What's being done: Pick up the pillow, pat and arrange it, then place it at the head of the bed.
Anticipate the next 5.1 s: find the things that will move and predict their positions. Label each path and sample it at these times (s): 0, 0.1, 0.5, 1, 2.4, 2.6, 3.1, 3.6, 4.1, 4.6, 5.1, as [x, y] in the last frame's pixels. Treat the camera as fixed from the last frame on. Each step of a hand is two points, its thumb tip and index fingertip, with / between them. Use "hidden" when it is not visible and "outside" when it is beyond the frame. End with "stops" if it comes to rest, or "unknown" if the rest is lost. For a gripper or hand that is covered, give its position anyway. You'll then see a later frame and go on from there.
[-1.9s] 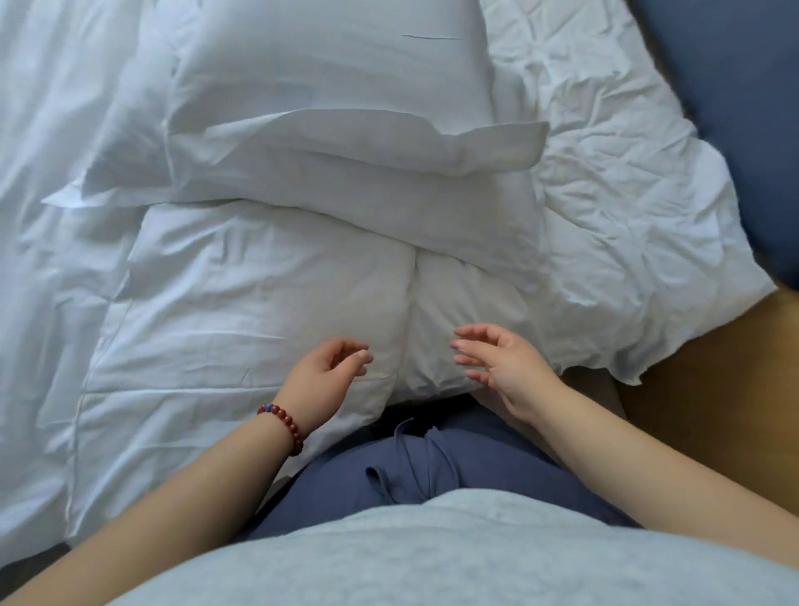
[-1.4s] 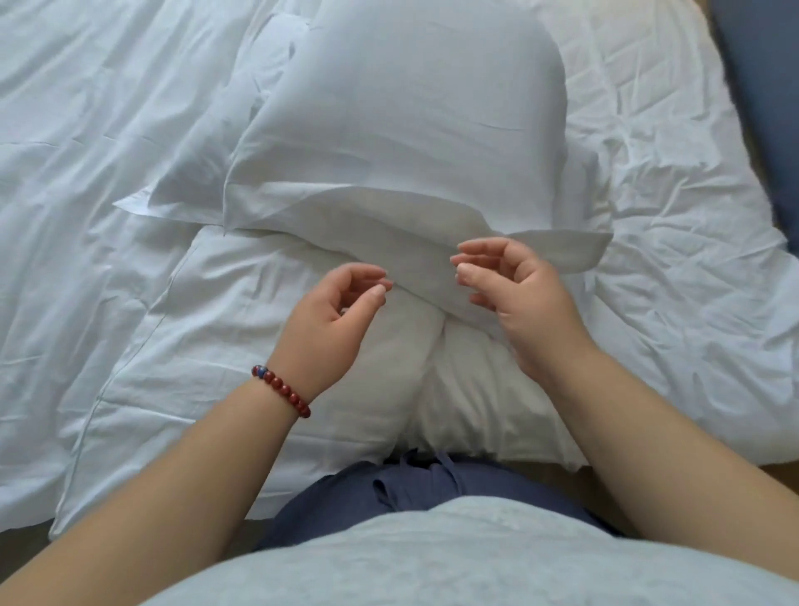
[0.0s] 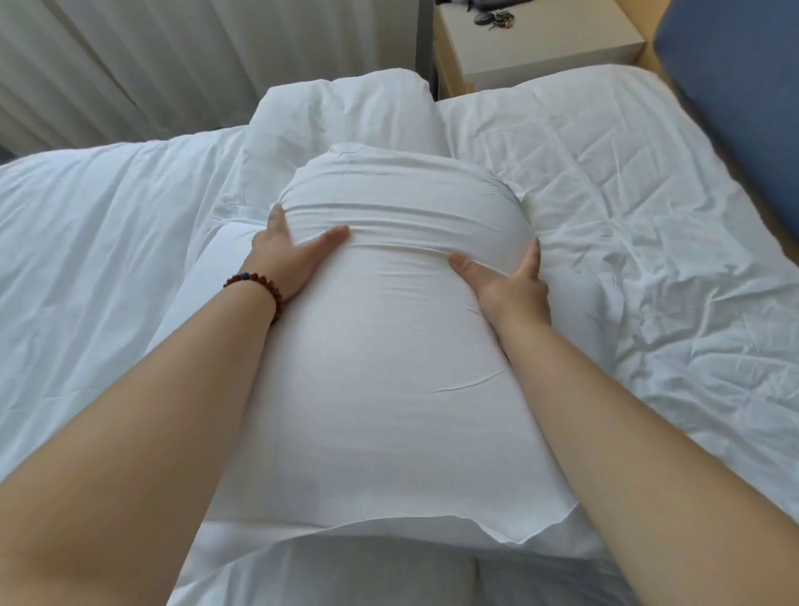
white pillow with flanged pillowcase: [397, 319] [399, 321] [404, 355] [574, 530] hidden hidden hidden [783, 52] [599, 154] [568, 162] [561, 171]
left hand: [346, 225]/[285, 205] [343, 224]/[279, 216] [327, 241]/[287, 249] [438, 408]/[374, 324] unknown
right hand: [451, 253]/[536, 239] [454, 255]/[541, 241] [485, 291]/[570, 266] outside unknown

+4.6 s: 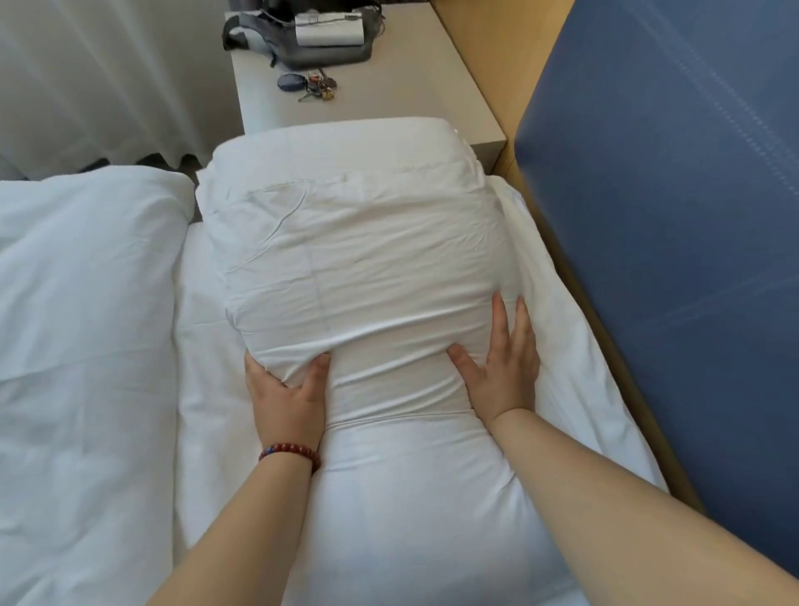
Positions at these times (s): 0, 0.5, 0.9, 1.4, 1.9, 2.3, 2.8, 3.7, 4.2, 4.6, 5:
white pillow with flanged pillowcase: [393, 369] [389, 364] [383, 361] [384, 360] [394, 359] [390, 358] [388, 395] [704, 282] [636, 282] [598, 338] [764, 298]
left hand: [323, 356]/[262, 336] [319, 363]/[262, 343] [315, 364]/[262, 350] [320, 355]/[263, 346] [330, 355]/[253, 357] [328, 361]/[250, 356] [272, 353]/[269, 369] [603, 288]/[550, 281] [523, 296]/[520, 332] [379, 296]/[326, 339] unknown
right hand: [451, 342]/[501, 293] [434, 342]/[480, 297] [427, 347]/[467, 305] [430, 350]/[470, 307] [435, 348]/[469, 310] [437, 348]/[469, 313] [458, 350]/[499, 310] [754, 199]/outside [714, 197]/[796, 126] [770, 216]/[770, 203] unknown

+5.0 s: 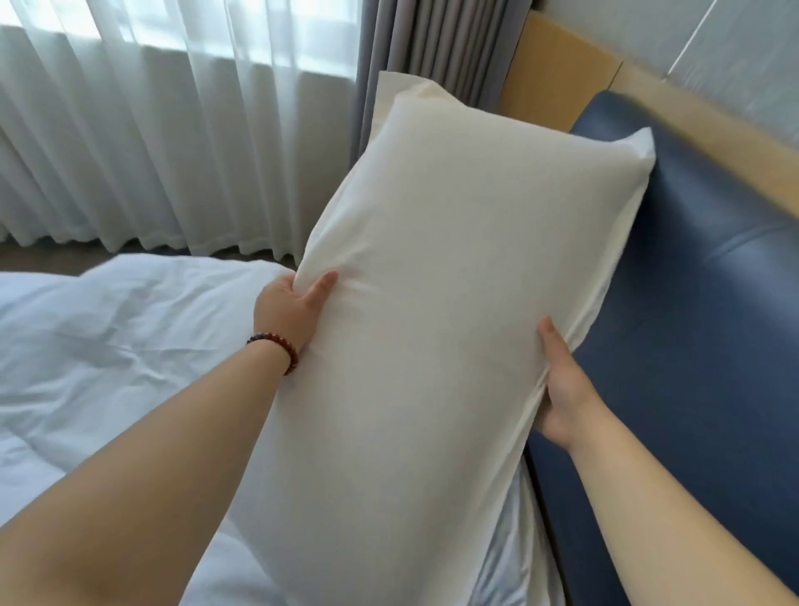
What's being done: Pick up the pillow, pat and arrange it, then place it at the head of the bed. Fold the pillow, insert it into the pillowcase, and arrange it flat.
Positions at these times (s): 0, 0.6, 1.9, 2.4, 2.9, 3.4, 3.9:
white pillow with flanged pillowcase: [431, 331] [471, 326] [478, 397] [443, 419] [431, 416] [445, 426] [447, 433]
left hand: [331, 269]/[319, 295] [348, 245]/[320, 277] [343, 437]/[328, 457] [318, 418]/[296, 427] [362, 445]/[345, 408] [392, 535]/[396, 525] [391, 541]/[387, 544]
right hand: [544, 314]/[507, 331] [589, 395]/[581, 387] [439, 440]/[453, 398] [402, 468]/[427, 434] [389, 430]/[401, 393] [415, 517]/[427, 486] [489, 524]/[489, 531]

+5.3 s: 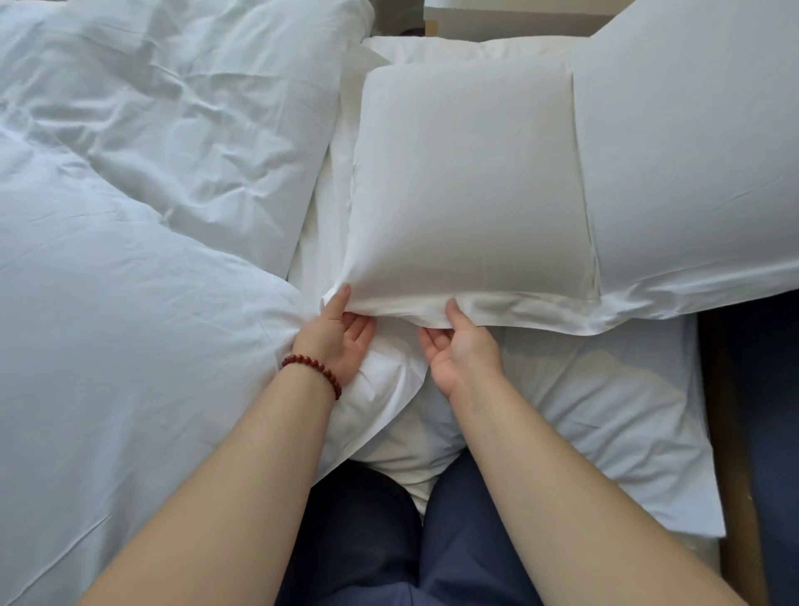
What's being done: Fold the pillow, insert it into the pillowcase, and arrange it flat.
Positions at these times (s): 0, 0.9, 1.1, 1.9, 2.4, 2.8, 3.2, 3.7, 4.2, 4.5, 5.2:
white pillow with flanged pillowcase: [587, 187] [573, 182] [569, 179] [560, 140] [553, 147] [547, 146] [580, 152] [622, 156] [645, 141] [631, 161] [675, 118]
left hand: [356, 285]/[363, 291] [333, 240]/[352, 255] [335, 250]/[338, 256] [351, 159]/[351, 168] [358, 88]/[356, 119] [341, 81]/[347, 78] [484, 73]/[469, 52] [517, 100]/[502, 72] [512, 104]/[500, 78] [528, 119]/[522, 88] [545, 185]/[536, 142]
right hand: [438, 302]/[439, 302] [422, 235]/[416, 233] [389, 186]/[392, 176] [423, 133]/[442, 90] [443, 129]/[460, 96] [445, 137]/[460, 107] [504, 55]/[506, 40] [565, 80]/[590, 76] [548, 94]/[580, 68] [549, 116]/[580, 93] [585, 161]/[607, 122]

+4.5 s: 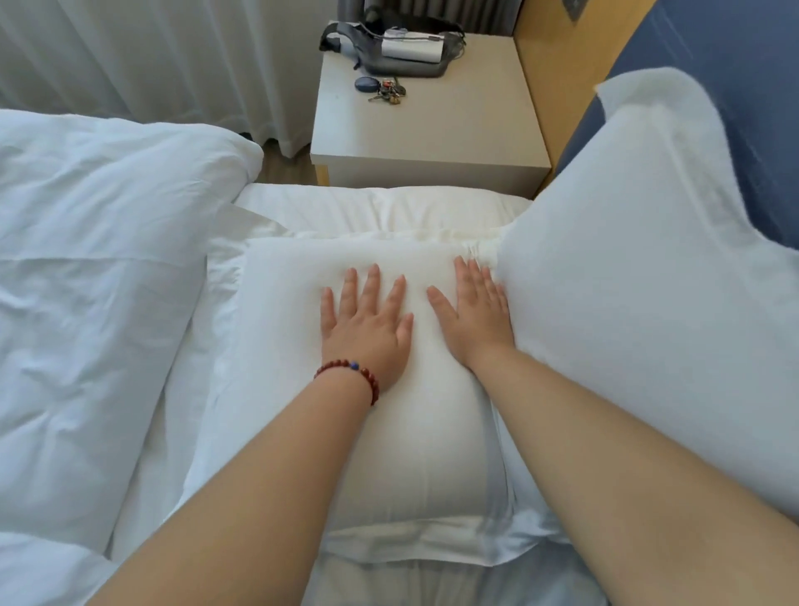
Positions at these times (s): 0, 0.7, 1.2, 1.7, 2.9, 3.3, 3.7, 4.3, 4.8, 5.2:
white pillow with flanged pillowcase: [518, 356] [545, 377] [606, 465] [594, 401] [521, 361] [511, 364] [496, 365] [502, 373] [514, 394] [517, 388]
left hand: [406, 310]/[398, 271] [417, 443]/[406, 372] outside outside [740, 17]/[722, 28] outside outside/[661, 16] outside outside outside
right hand: [433, 292]/[463, 260] [458, 415]/[480, 350] outside outside [779, 222]/[796, 190] [777, 217]/[776, 180] [768, 214]/[770, 176] [743, 225]/[744, 196] outside outside

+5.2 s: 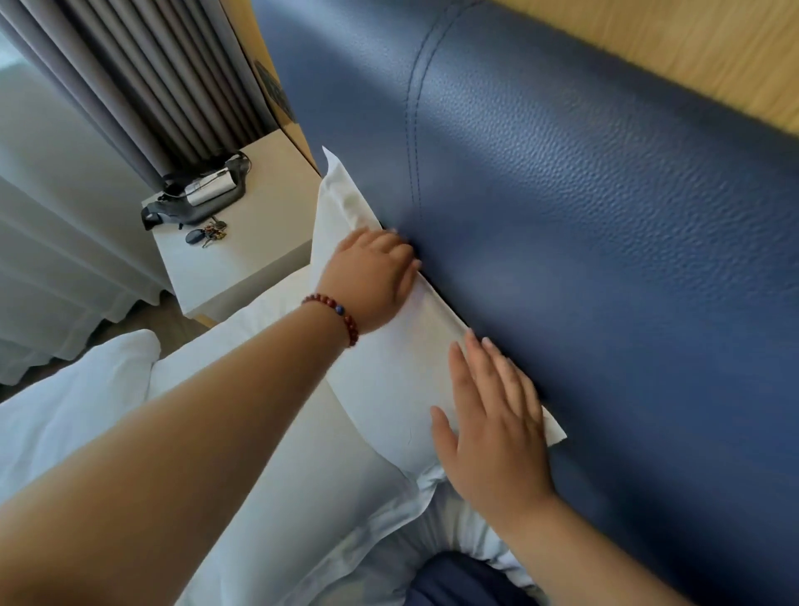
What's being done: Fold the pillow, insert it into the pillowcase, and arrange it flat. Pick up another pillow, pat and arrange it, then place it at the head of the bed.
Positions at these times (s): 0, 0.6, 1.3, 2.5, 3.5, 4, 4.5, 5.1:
left hand: [417, 260]/[411, 259] [414, 312]/[417, 301] [333, 451]/[337, 430] outside outside outside outside outside
right hand: [440, 405]/[463, 344] [465, 437]/[492, 382] [406, 501]/[406, 510] outside outside outside outside outside

